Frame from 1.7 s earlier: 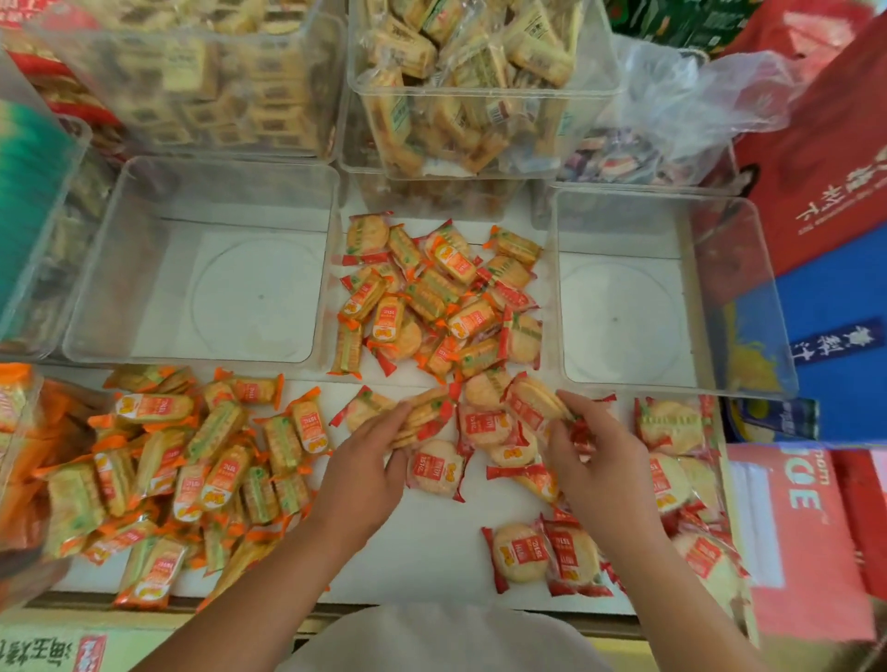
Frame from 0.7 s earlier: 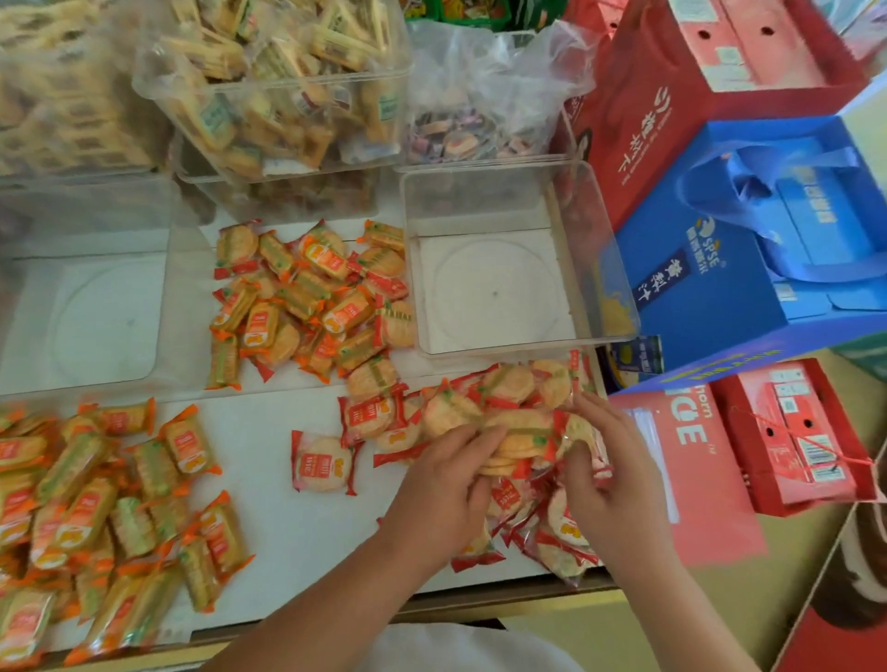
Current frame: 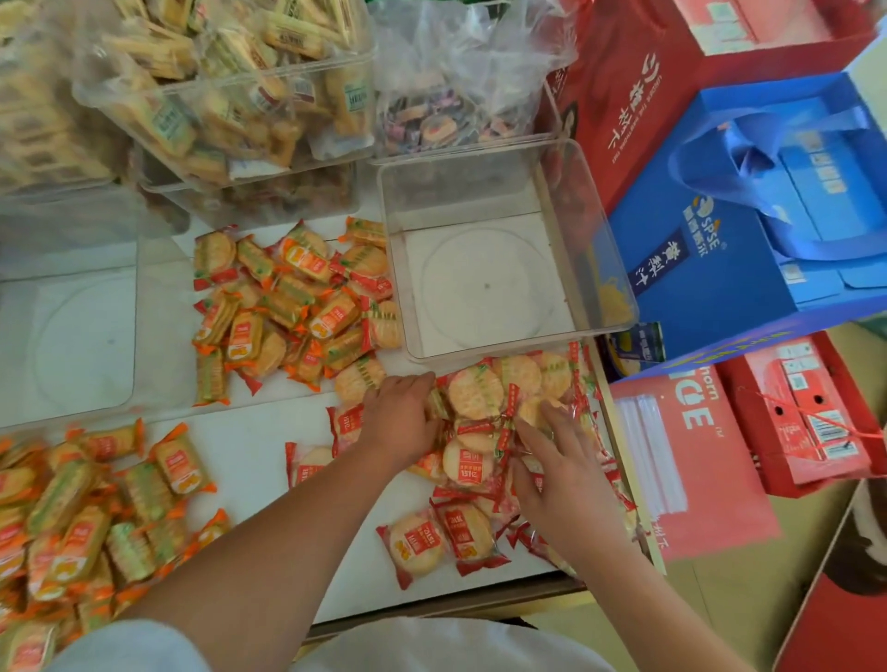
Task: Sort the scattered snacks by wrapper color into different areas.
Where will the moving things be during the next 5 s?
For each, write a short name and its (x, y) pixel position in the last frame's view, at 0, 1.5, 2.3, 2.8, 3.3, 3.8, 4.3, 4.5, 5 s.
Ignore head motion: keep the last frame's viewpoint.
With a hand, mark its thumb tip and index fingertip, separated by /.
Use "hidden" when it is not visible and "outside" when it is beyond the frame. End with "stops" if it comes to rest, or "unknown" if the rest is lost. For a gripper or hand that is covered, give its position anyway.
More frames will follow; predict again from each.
red-wrapped round cracker: (309, 461) (309, 461) (309, 461) (309, 461) (328, 486) (306, 481) (289, 470) (355, 467) (421, 451)
orange-wrapped oblong snack: hidden (266, 536) (9, 530) (19, 509) stops
orange-wrapped oblong snack: (438, 403) (389, 466) (118, 570) hidden hidden hidden hidden hidden hidden
bunch of red-wrapped round crackers: (355, 399) (355, 399) (355, 399) (355, 399) (355, 399) (337, 411) (364, 420) (431, 411) (459, 448)
left hand: (437, 420)/(431, 374) (235, 563)/(213, 555) outside (211, 558)/(220, 523) (314, 504)/(304, 466) (304, 494)/(277, 496) (283, 484)/(262, 486) (344, 473)/(326, 472) (415, 474)/(406, 450)
right hand: (516, 463)/(519, 422) (384, 498)/(396, 473) (86, 590)/(115, 571) (271, 544)/(282, 536) (370, 458)/(370, 413) (379, 435)/(324, 397) (401, 441)/(368, 417) (471, 452)/(439, 414) (507, 473)/(505, 417)

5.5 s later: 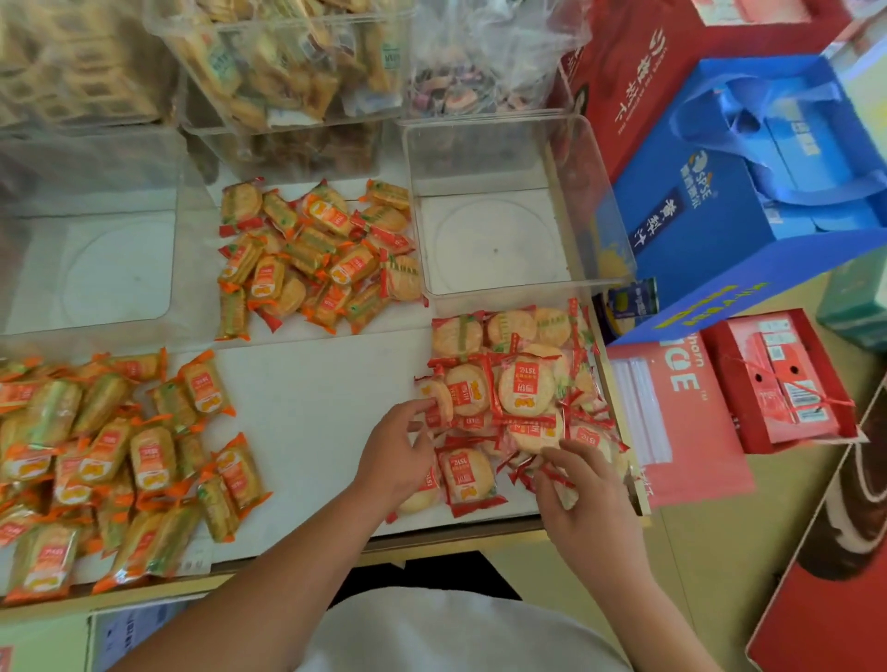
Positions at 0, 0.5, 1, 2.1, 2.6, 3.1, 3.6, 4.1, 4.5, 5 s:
red-wrapped round cracker: (435, 402) (389, 409) stops
red-wrapped round cracker: (420, 488) (439, 478) (449, 480) (435, 467) stops
bunch of orange-wrapped oblong snacks: hidden hidden hidden (277, 282) (298, 309) (319, 271) (320, 274) (286, 310) (303, 367) (257, 363)
bunch of orange-wrapped oblong snacks: hidden hidden hidden hidden hidden (335, 272) (343, 277) (336, 246) (343, 263) (285, 294)
left hand: (422, 434)/(424, 406) (435, 504)/(419, 465) (430, 503)/(423, 472) (293, 300)/(261, 258) (291, 297)/(263, 270) (318, 265)/(289, 248) (314, 269)/(284, 240) (292, 293)/(242, 272) (305, 356)/(260, 332) (246, 354)/(184, 322)
right hand: (538, 480)/(540, 459) (535, 526)/(544, 487) (492, 501)/(490, 486) (347, 275)/(351, 254) (332, 256)/(350, 202) (335, 272)/(336, 239) (339, 290)/(340, 242) (322, 253)/(354, 249) (332, 284)/(347, 240) (262, 310)/(285, 273)

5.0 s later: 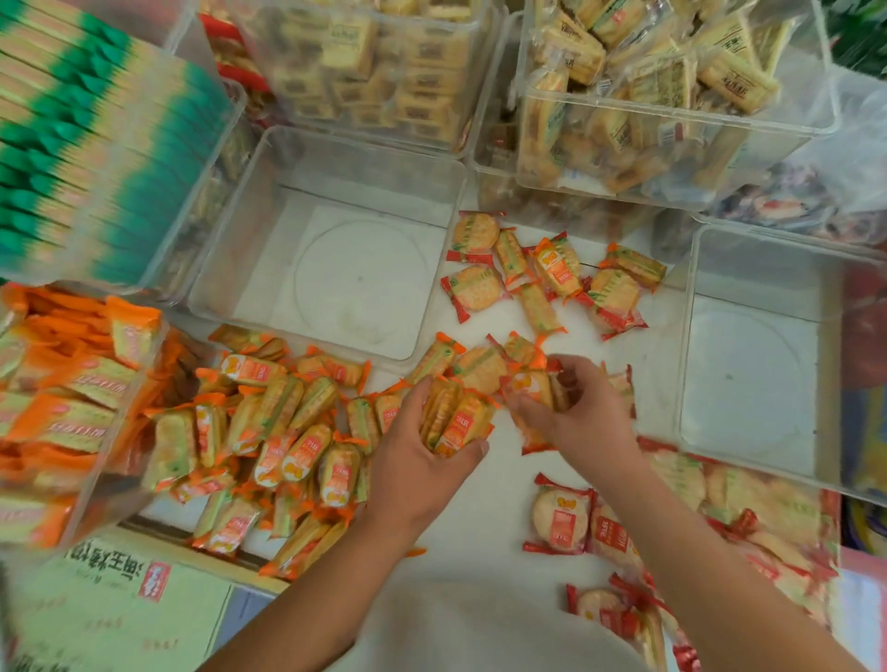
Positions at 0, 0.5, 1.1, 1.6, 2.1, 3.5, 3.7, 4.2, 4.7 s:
bunch of orange-wrapped oblong snacks: (455, 418) (301, 476) (279, 366) (280, 372) (266, 370) stops
bunch of orange-wrapped oblong snacks: (538, 392) (383, 476) (355, 400) (352, 401) hidden hidden hidden hidden hidden
bunch of orange-wrapped oblong snacks: hidden (529, 374) (529, 374) (529, 374) (529, 374) (549, 357) (540, 363) (537, 379) (503, 434)
orange-wrapped oblong snack: hidden (574, 391) (574, 391) (574, 391) (574, 391) (597, 354) (601, 376) (610, 430) (579, 485)
left hand: (484, 446)/(428, 379) (305, 511)/(235, 437) (253, 388)/(202, 315) (295, 421)/(301, 387) (444, 410)/(444, 371) (554, 384)/(529, 344) (533, 405)/(524, 352) (527, 405)/(526, 362) (517, 456)/(501, 417)
right hand: (510, 401)/(542, 367) (360, 462)/(414, 421) (366, 414)/(385, 399) (365, 408)/(377, 387) (551, 431)/(556, 416) (594, 352)/(609, 349) (597, 378)/(611, 376) (609, 422)/(620, 427) (576, 471)/(590, 476)

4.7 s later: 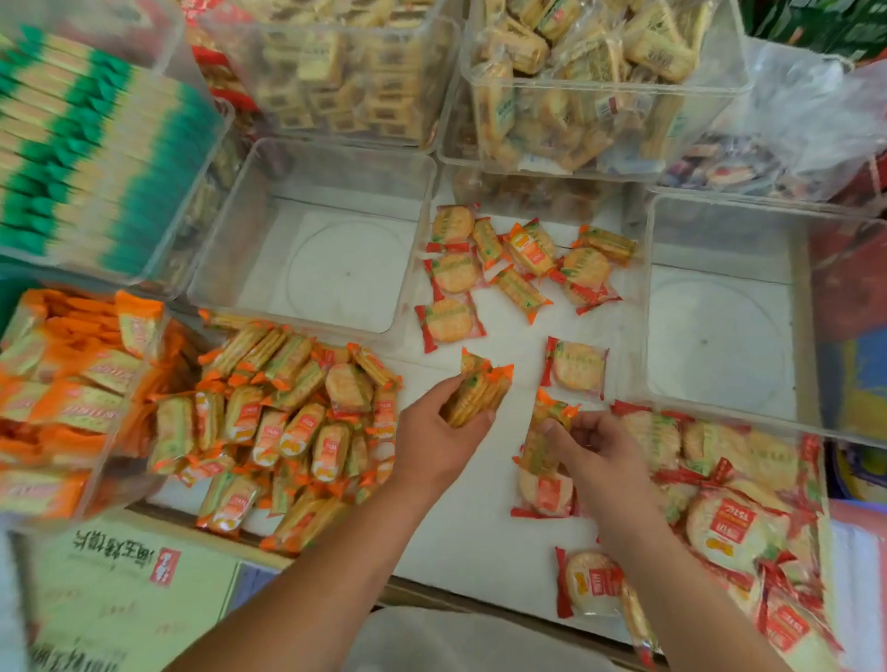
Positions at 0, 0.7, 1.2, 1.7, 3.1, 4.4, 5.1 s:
bunch of orange-wrapped oblong snacks: (475, 392) (165, 404) (162, 368) (184, 373) hidden hidden hidden
orange-wrapped oblong snack: (546, 431) (302, 462) (308, 423) (306, 415) stops
bunch of red-wrapped round crackers: (455, 272) (455, 272) (455, 272) (455, 272) (480, 277) (503, 460) (607, 543)
red-wrapped round cracker: (585, 269) (585, 269) (585, 269) (585, 269) (584, 257) (586, 466) outside
left hand: (491, 413)/(475, 380) (192, 406)/(163, 370) (199, 433)/(191, 391) (356, 447)/(362, 407) (478, 279)/(465, 273) (506, 454)/(480, 445) (600, 552)/(567, 517)
right hand: (545, 420)/(560, 426) (294, 451)/(322, 457) (302, 426)/(338, 423) (388, 434)/(397, 440) (566, 282)/(569, 275) (614, 455)/(638, 429) outside

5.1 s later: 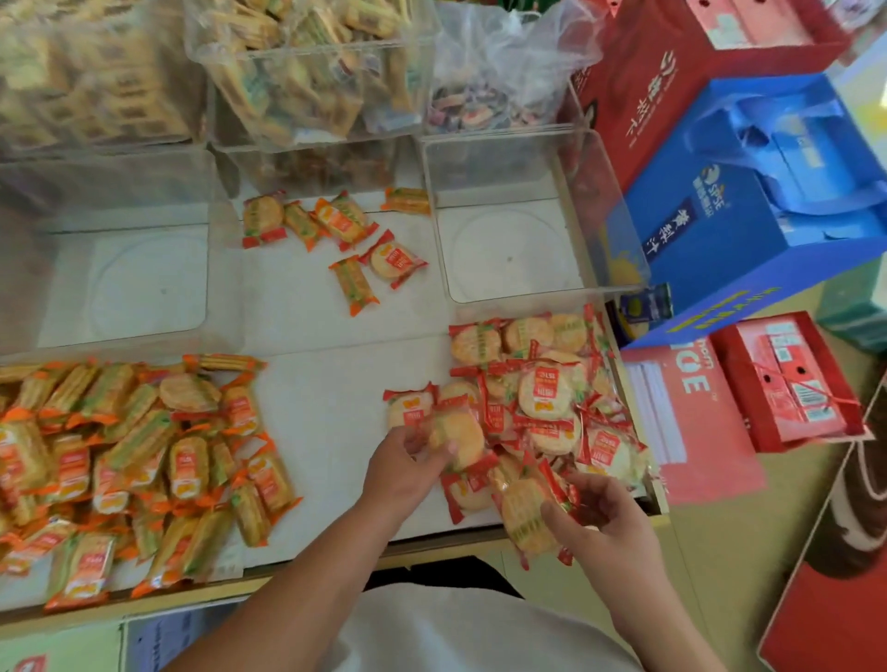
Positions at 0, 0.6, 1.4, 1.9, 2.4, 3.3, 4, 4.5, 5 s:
bunch of red-wrapped round crackers: (455, 436) (437, 468) (406, 463) hidden hidden hidden hidden hidden hidden
red-wrapped round cracker: (527, 513) (492, 445) (454, 426) hidden hidden hidden hidden hidden hidden
bunch of orange-wrapped oblong snacks: (353, 284) (353, 284) (353, 284) (353, 284) (353, 284) (314, 303) (308, 283) (262, 393) (71, 519)
orange-wrapped oblong snack: (406, 201) (406, 201) (406, 201) (410, 192) (398, 210) (375, 250) (358, 295) (320, 357) (256, 427)
red-wrapped round cracker: (263, 218) (263, 218) (263, 218) (259, 205) (263, 236) (271, 286) stops
red-wrapped round cracker: (348, 218) (348, 218) (348, 218) (348, 218) (345, 231) (334, 254) stops
left hand: (453, 447)/(426, 433) (440, 475)/(424, 458) (353, 346)/(342, 333) (320, 220)/(303, 205) (331, 261)/(319, 234) (324, 310)/(305, 298) (311, 295)/(294, 289) (278, 403)/(257, 393) (94, 525)/(61, 525)
right hand: (546, 508)/(564, 485) (489, 442)/(503, 406) (392, 302)/(395, 289) (361, 191)/(382, 192) (360, 238)/(367, 222) (367, 251)/(370, 219) (364, 298)/(357, 275) (285, 372)/(308, 347) (210, 439)/(243, 419)

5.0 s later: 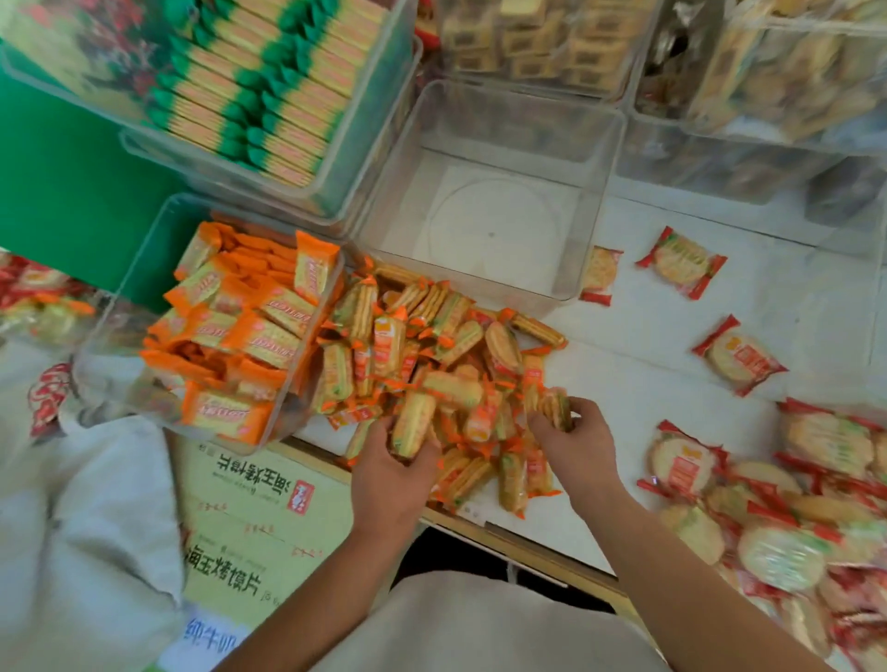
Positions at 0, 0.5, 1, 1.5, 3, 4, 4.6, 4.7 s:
orange-wrapped oblong snack: (552, 409) (522, 410) hidden hidden hidden hidden hidden hidden
red-wrapped round cracker: (599, 273) (599, 273) (599, 273) (599, 273) (599, 273) (616, 264) (690, 281) (681, 303)
red-wrapped round cracker: (682, 262) (682, 262) (682, 262) (682, 262) (682, 262) (682, 262) (699, 284) (693, 306)
red-wrapped round cracker: (740, 355) (740, 355) (740, 355) (740, 355) (740, 355) (728, 329) (780, 329) (783, 353)
orange-wrapped oblong snack: (534, 328) (534, 328) (534, 328) (534, 328) (595, 331) (598, 437) stops
left hand: (432, 440)/(404, 423) (430, 443)/(396, 411) (426, 435)/(403, 431) (437, 432)/(434, 416) (636, 386)/(623, 348) (615, 297)/(612, 264) (668, 308)/(670, 271) (671, 327)/(661, 289)
right hand: (535, 410)/(557, 402) (515, 413)/(541, 391) (509, 365)/(536, 348) (509, 356)/(512, 358) (781, 423)/(774, 407) (715, 344)/(747, 307) (754, 334)/(791, 297) (758, 357)/(796, 316)

